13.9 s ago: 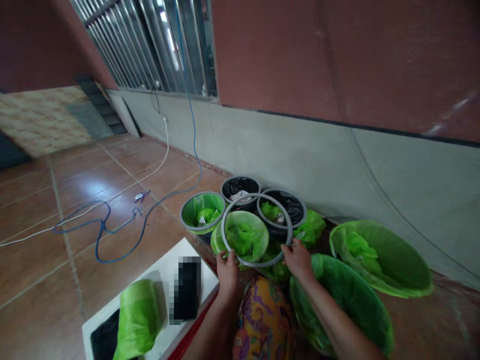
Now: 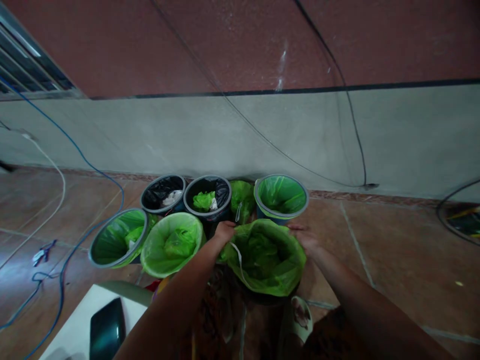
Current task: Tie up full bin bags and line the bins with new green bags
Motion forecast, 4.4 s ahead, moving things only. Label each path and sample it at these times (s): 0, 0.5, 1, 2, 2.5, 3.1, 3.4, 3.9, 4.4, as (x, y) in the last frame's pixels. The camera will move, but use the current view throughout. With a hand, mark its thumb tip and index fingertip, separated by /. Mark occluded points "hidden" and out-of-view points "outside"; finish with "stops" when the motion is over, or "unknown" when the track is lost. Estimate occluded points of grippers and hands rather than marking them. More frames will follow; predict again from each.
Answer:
filled green drawstring bag: (263, 256) (263, 259) (262, 261) (259, 271) (265, 264) (261, 264) stops
left hand: (237, 233)/(237, 227) (228, 232)/(227, 227) unknown

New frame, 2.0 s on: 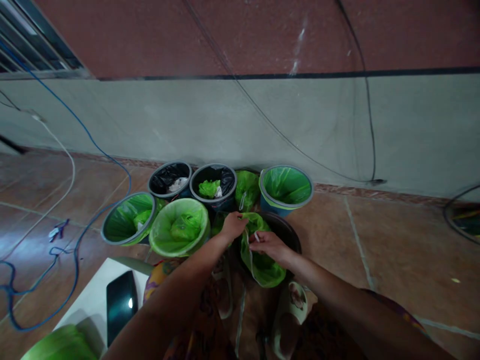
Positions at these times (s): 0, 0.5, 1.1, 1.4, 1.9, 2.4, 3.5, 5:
filled green drawstring bag: (262, 254) (268, 248) (264, 248) (266, 248) (264, 247) (264, 249) (267, 243) (261, 250)
left hand: (247, 220)/(245, 220) (254, 244)/(257, 241) (253, 235)/(255, 238) (263, 235)/(262, 238) (251, 233)/(250, 235) (255, 233)/(256, 233) (261, 201)/(259, 196) (262, 209)/(263, 219)
right hand: (248, 247)/(250, 243) (259, 244)/(258, 241) (263, 237)/(263, 235) (260, 244)/(261, 242) (266, 238)/(265, 238) (260, 243)/(258, 242) (283, 197)/(276, 202) (273, 226)/(276, 233)

